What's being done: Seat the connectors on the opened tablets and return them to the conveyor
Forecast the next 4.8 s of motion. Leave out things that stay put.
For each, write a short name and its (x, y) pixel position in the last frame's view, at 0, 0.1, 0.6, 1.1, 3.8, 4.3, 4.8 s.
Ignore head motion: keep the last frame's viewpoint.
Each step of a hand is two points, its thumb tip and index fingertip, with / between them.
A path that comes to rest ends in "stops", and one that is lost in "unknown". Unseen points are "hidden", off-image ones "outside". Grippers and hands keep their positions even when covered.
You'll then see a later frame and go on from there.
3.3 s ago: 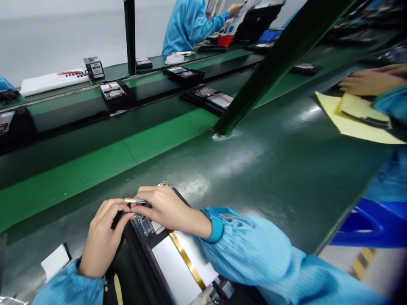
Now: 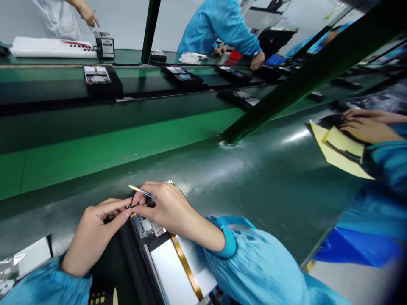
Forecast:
thin blue pry tool with pale tip: (141, 191) (142, 190) (143, 186) (141, 186) (132, 190) (133, 191) (135, 192)
right hand: (136, 208)/(135, 206) (137, 207)/(135, 204) (138, 205)/(134, 203) (138, 205)/(134, 202) (132, 201)/(133, 204) (134, 199)/(134, 204) (131, 199)/(134, 203)

